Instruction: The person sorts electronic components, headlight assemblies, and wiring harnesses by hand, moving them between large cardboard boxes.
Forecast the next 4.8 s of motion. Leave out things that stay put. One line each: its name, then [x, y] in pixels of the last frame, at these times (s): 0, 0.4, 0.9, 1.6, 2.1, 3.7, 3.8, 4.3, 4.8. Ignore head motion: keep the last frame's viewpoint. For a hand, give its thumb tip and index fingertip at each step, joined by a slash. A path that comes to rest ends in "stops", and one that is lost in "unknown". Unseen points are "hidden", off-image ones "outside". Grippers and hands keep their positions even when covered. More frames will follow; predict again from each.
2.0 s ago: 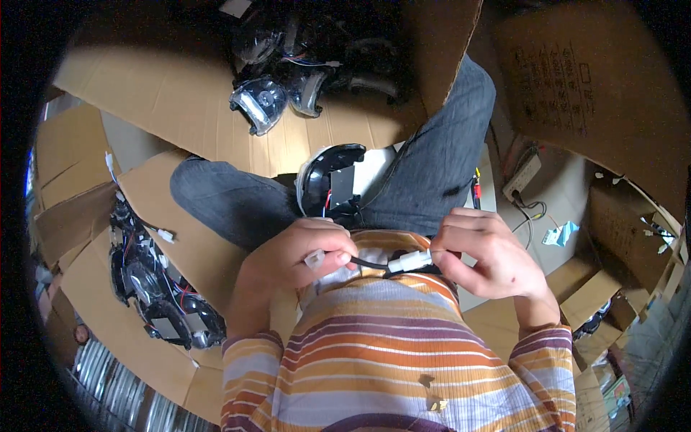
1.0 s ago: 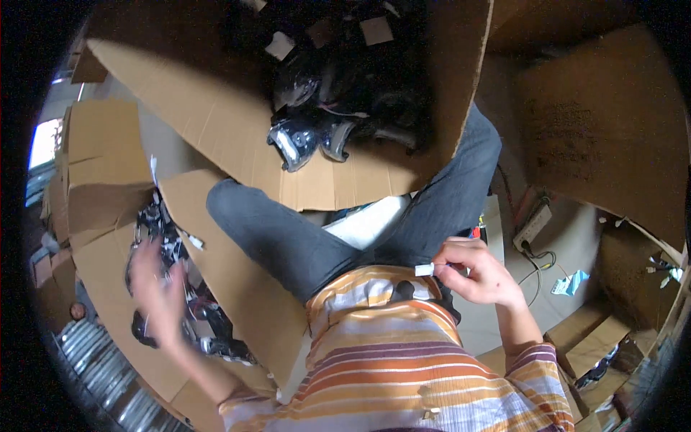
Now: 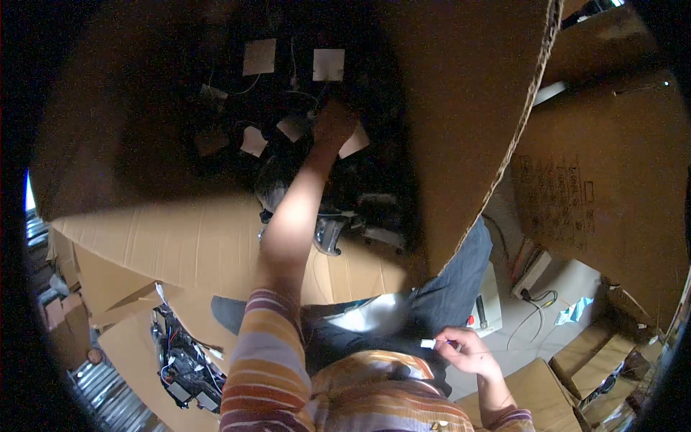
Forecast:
white test plug with wires: [428, 343] [410, 369] [387, 392] [384, 380] [407, 392] [434, 386] [428, 383] [425, 376] [443, 346]
black headlight with wires: hidden [334, 265] [336, 343] [335, 343] [337, 344] [340, 362] [262, 383] hidden hidden
left hand: [356, 113]/[345, 104] [329, 258]/[339, 255] [354, 363]/[364, 348] [361, 369]/[366, 356] [353, 376]/[360, 370] [326, 406]/[327, 399] outside/[219, 430] [307, 323]/[302, 305] [402, 195]/[408, 182]
right hand: [439, 346]/[436, 345] [423, 372]/[423, 369] [399, 396]/[400, 393] [394, 383]/[393, 385] [417, 394]/[417, 395] [439, 391]/[440, 392] [442, 385]/[442, 386] [438, 378]/[438, 379] [454, 349]/[453, 350]

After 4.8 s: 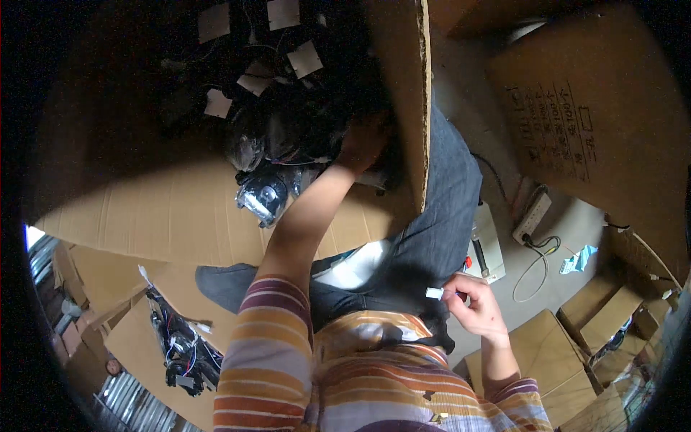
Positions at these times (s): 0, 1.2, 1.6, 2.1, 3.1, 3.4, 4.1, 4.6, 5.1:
white test plug with wires: [434, 293] [404, 312] [392, 321] [357, 344] [371, 361] [369, 361] [397, 363] [391, 364] [389, 358]
black headlight with wires: hidden [313, 218] [315, 221] [300, 284] [312, 308] [313, 310] [313, 308] [313, 302] [310, 308]
left hand: [379, 132]/[385, 119] [328, 204]/[321, 199] [316, 231]/[319, 232] [326, 318]/[329, 293] [339, 358]/[347, 344] [341, 361]/[349, 347] [338, 351]/[342, 339] [341, 350]/[347, 343] [337, 358]/[344, 350]
right hand: [447, 296]/[445, 297] [418, 314]/[419, 314] [406, 324]/[409, 323] [371, 348]/[374, 345] [386, 364]/[388, 363] [384, 362]/[387, 360] [409, 367]/[409, 365] [402, 365]/[402, 366] [401, 362]/[402, 361]

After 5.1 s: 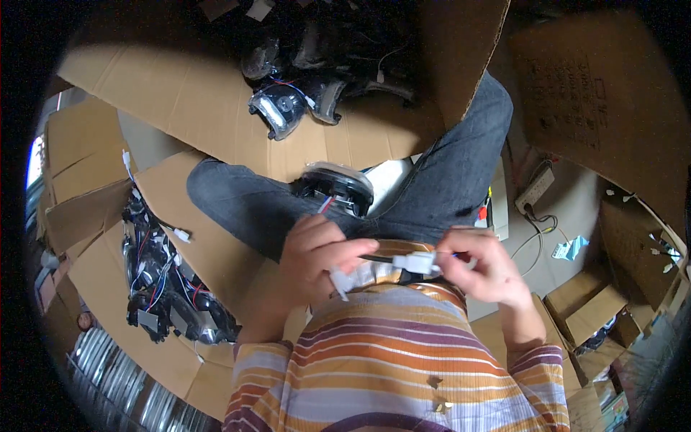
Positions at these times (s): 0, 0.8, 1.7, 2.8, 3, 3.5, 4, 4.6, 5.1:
white test plug with wires: [429, 262] [427, 277] [440, 242] [448, 211] [444, 209] [434, 221] [409, 243] [402, 244] [410, 248]
black headlight with wires: [336, 189] [327, 198] [226, 272] hidden hidden hidden hidden hidden hidden
black headlight with wires: hidden hidden hidden hidden hidden [348, 114] [366, 160] [352, 182] [344, 187]
left hand: [357, 264]/[372, 248] [343, 274]/[357, 256] [161, 340]/[147, 325] [422, 37]/[426, 32] [409, 52]/[413, 50] [358, 89]/[364, 90] [367, 187]/[380, 172] [371, 259]/[365, 254] [370, 265]/[360, 259]
right hand: [445, 266]/[445, 267] [448, 277]/[447, 278] [451, 252]/[444, 248] [461, 214]/[457, 209] [459, 213]/[454, 208] [448, 222]/[446, 217] [425, 248]/[424, 241] [427, 237]/[429, 232] [434, 246]/[435, 241]

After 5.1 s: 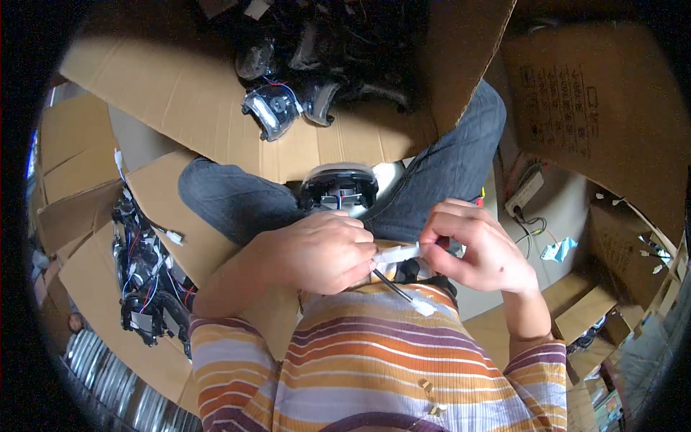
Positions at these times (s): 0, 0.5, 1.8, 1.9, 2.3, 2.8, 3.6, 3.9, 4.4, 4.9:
white test plug with wires: [408, 252] [472, 226] [441, 238] [440, 239] [467, 230] [440, 221] [425, 199] [414, 220] [390, 245] [384, 243]
black headlight with wires: [339, 189] [346, 183] [332, 171] [337, 172] [249, 247] [139, 320] stops
black headlight with wires: [217, 6] [217, 6] [217, 6] [217, 6] [217, 6] [217, 6] [235, 31] [290, 98] [326, 179] [328, 195]
left hand: [367, 268]/[357, 262] [363, 250]/[382, 237] [362, 238]/[374, 226] [366, 240]/[378, 228] [163, 353]/[159, 334] [180, 163]/[170, 142] [246, 31]/[245, 28] [263, 97]/[274, 93] [331, 211]/[348, 189] [346, 249]/[361, 231]
right hand: [432, 250]/[432, 245] [483, 227]/[485, 228] [457, 240]/[461, 243] [455, 241]/[459, 243] [476, 231]/[479, 235] [451, 223]/[451, 225] [439, 199]/[438, 201] [429, 219]/[429, 219] [407, 246]/[408, 243] [401, 246]/[410, 242]

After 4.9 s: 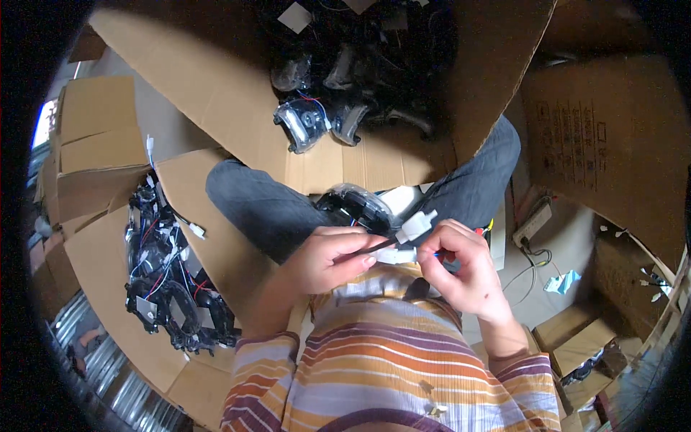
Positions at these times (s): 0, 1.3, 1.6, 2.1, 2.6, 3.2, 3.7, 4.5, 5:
white test plug with wires: [406, 256] [432, 278] [425, 279] [462, 260] [449, 250] [446, 217] [451, 209] [414, 243] [410, 247]
black headlight with wires: [356, 210] [361, 212] [369, 214] [280, 251] [145, 322] stops
black headlight with wires: hidden hidden hidden hidden hidden hidden [334, 82] [332, 193] [339, 181]
left hand: [369, 260]/[384, 245] [357, 271]/[346, 284] [365, 276]/[351, 293] [159, 352]/[176, 340] [219, 169]/[217, 156] [349, 17]/[341, 18] [332, 41]/[346, 43] [364, 232]/[379, 217] [366, 218]/[373, 204]
right hand: [421, 260]/[429, 257] [452, 274]/[449, 267] [446, 283]/[446, 276] [478, 264]/[481, 259] [463, 255]/[465, 251] [458, 223]/[458, 221] [465, 209]/[462, 211] [427, 248]/[426, 245] [421, 252]/[422, 255]

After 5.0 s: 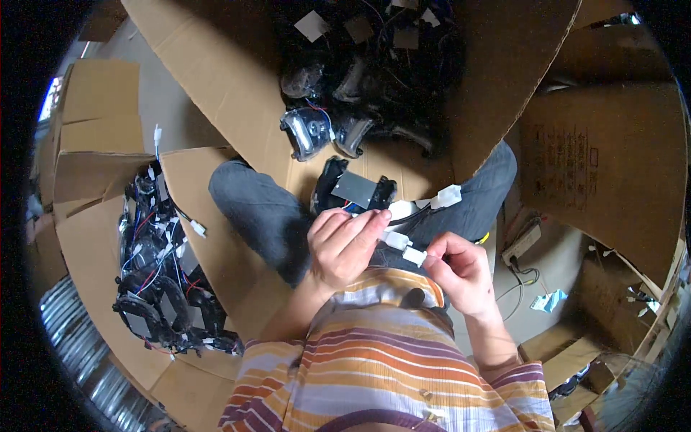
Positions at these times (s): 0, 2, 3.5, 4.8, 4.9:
white test plug with wires: [415, 256] [441, 265] [463, 229] [420, 266] [417, 259]
black headlight with wires: [351, 190] [362, 202] hidden hidden hidden
left hand: [374, 228]/[383, 214] [372, 259]/[387, 251] [436, 55]/[433, 52] [382, 236]/[401, 213] [380, 237]/[401, 213]
right hand: [425, 261]/[425, 264] [456, 271]/[458, 273] [472, 236]/[468, 240] [436, 271]/[437, 272] [433, 267]/[433, 269]

